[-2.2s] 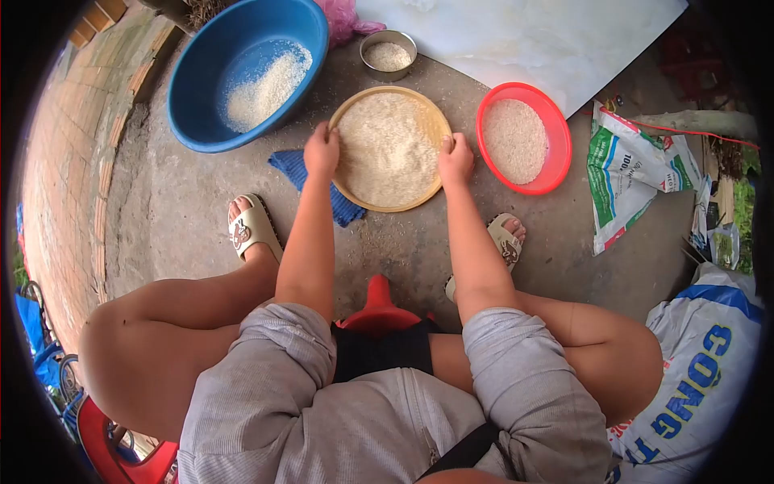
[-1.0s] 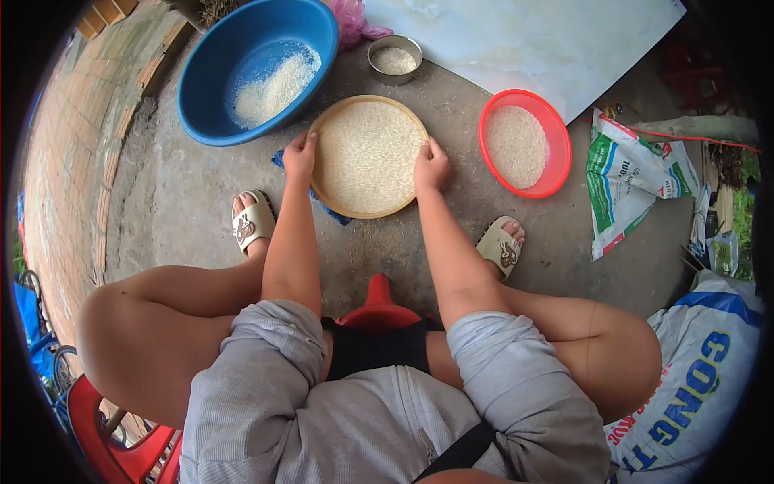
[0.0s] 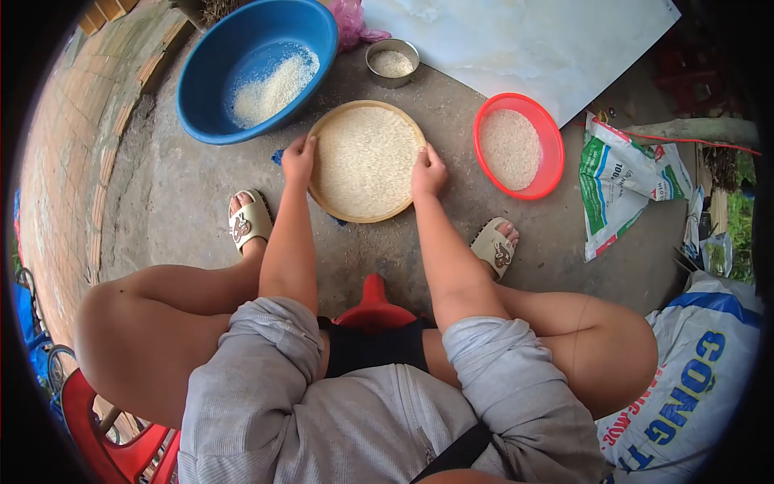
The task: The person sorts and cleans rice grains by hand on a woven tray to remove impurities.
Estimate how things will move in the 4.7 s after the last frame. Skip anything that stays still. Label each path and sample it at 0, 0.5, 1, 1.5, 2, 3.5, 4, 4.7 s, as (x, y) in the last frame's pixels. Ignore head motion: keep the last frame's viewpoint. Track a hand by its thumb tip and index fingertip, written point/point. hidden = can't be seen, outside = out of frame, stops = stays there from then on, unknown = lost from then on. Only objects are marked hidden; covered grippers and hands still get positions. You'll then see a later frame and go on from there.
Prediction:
round woven tray of rice: (368, 161) (358, 154) (375, 156) (396, 153) stops
left hand: (313, 138)/(309, 135) (304, 133)/(301, 131) (325, 131)/(320, 127) (362, 148)/(361, 144) (385, 170)/(383, 166) (370, 116)/(366, 115) (389, 119)/(388, 116) (396, 111)/(393, 109)
right hand: (424, 149)/(428, 142) (415, 140)/(420, 134) (431, 147)/(436, 142) (445, 155)/(454, 148) (444, 154)/(455, 149) (433, 139)/(423, 145) (427, 146)/(414, 159) (430, 144)/(415, 154)

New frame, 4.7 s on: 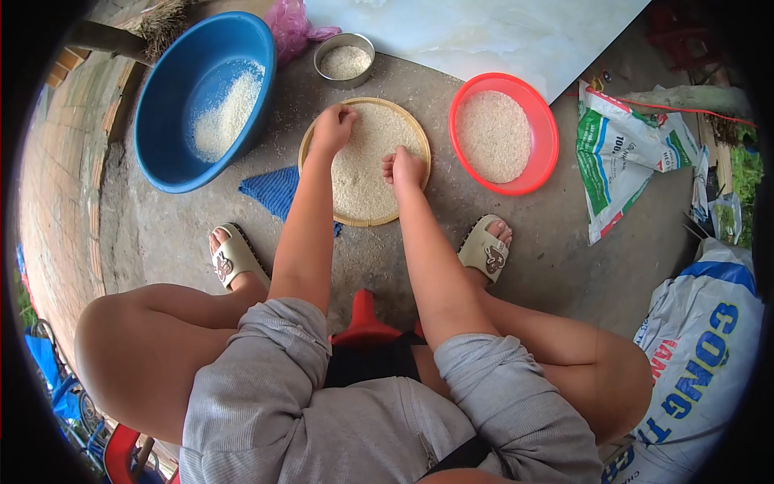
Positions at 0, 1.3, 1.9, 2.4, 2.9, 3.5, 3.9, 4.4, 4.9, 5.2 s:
round woven tray of rice: (365, 161) (365, 161) (365, 161) (365, 161) (365, 161) (363, 161) (339, 169) (335, 164) (364, 158) (364, 157)
left hand: (356, 116)/(353, 114) (382, 119)/(379, 117) (297, 133)/(296, 134) (298, 141)/(300, 145) (297, 143)/(301, 149) (299, 144)/(300, 147) (279, 164)/(273, 158) (273, 162)/(265, 157) (303, 148)/(299, 138) (303, 151)/(293, 139)
right hand: (400, 146)/(386, 159) (404, 135)/(382, 136) (402, 135)/(404, 151) (354, 78)/(345, 87) (340, 44)/(332, 40) (403, 99)/(407, 96) (397, 149)/(401, 141) (390, 140)/(394, 129) (424, 143)/(428, 134) (423, 142)/(428, 136)

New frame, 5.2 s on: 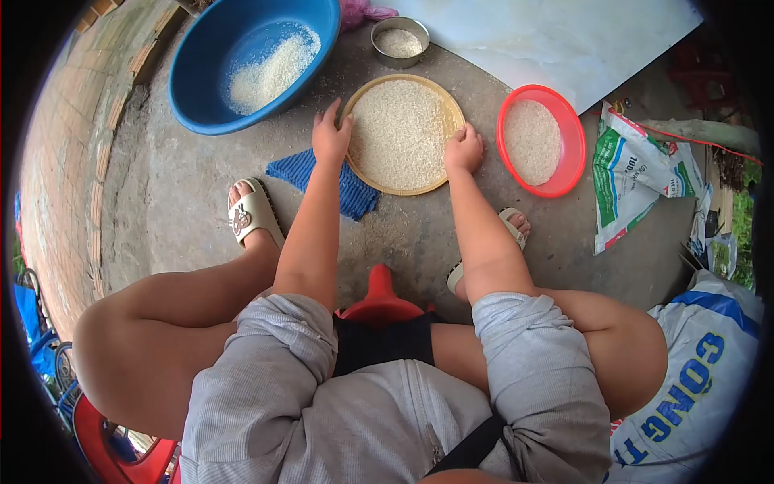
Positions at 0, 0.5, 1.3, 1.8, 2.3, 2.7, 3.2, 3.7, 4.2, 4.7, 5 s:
left hand: (349, 116)/(340, 103) (357, 151)/(355, 146) (391, 121)/(390, 115) (347, 126)/(344, 119) (361, 109)/(360, 104) (398, 99)/(397, 94) (400, 97)/(397, 95) (382, 75)/(382, 80) (390, 72)/(396, 76) (391, 65)/(396, 66) (405, 31)/(395, 41)
right hand: (463, 129)/(467, 125) (461, 131)/(466, 125) (405, 102)/(383, 111) (454, 118)/(446, 117) (425, 72)/(420, 64) (410, 61)/(407, 57) (412, 55)/(408, 51) (417, 57)/(413, 53) (414, 50)/(409, 46) (411, 39)/(406, 35) (410, 27)/(397, 18)

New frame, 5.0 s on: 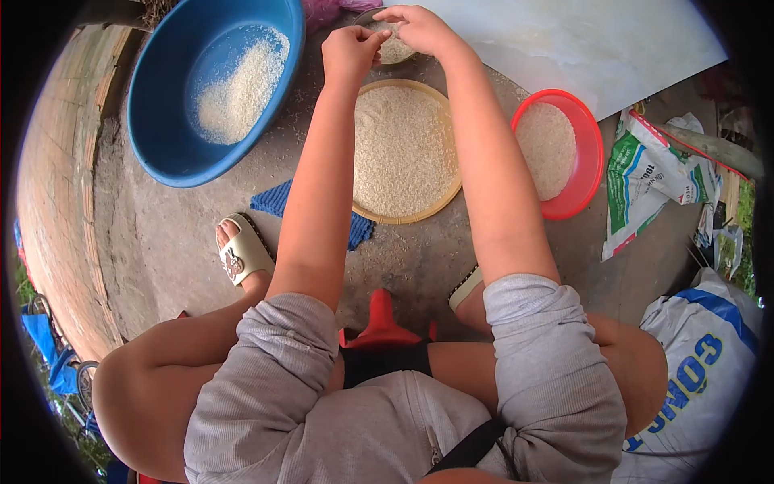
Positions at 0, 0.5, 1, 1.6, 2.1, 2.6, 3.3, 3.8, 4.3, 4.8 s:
round woven tray of rice: (395, 151) (395, 151) (383, 158) (372, 150) (364, 155) (398, 156) stops
left hand: (390, 34)/(378, 45) (385, 119)/(381, 109) (316, 149)/(311, 143) (297, 150)/(296, 143) (290, 155)/(289, 149) (332, 149)/(327, 138) (408, 159)/(411, 151) (420, 146)/(420, 141) (390, 115)/(391, 115) (426, 141)/(433, 126)
right hand: (398, 24)/(380, 13) (462, 89)/(461, 85) (457, 153)/(463, 154) (450, 141)/(454, 135) (436, 146)/(442, 137) (465, 168)/(472, 151) (457, 179)/(455, 169) (469, 172)/(464, 170) (470, 171)/(465, 170) (434, 89)/(409, 100)

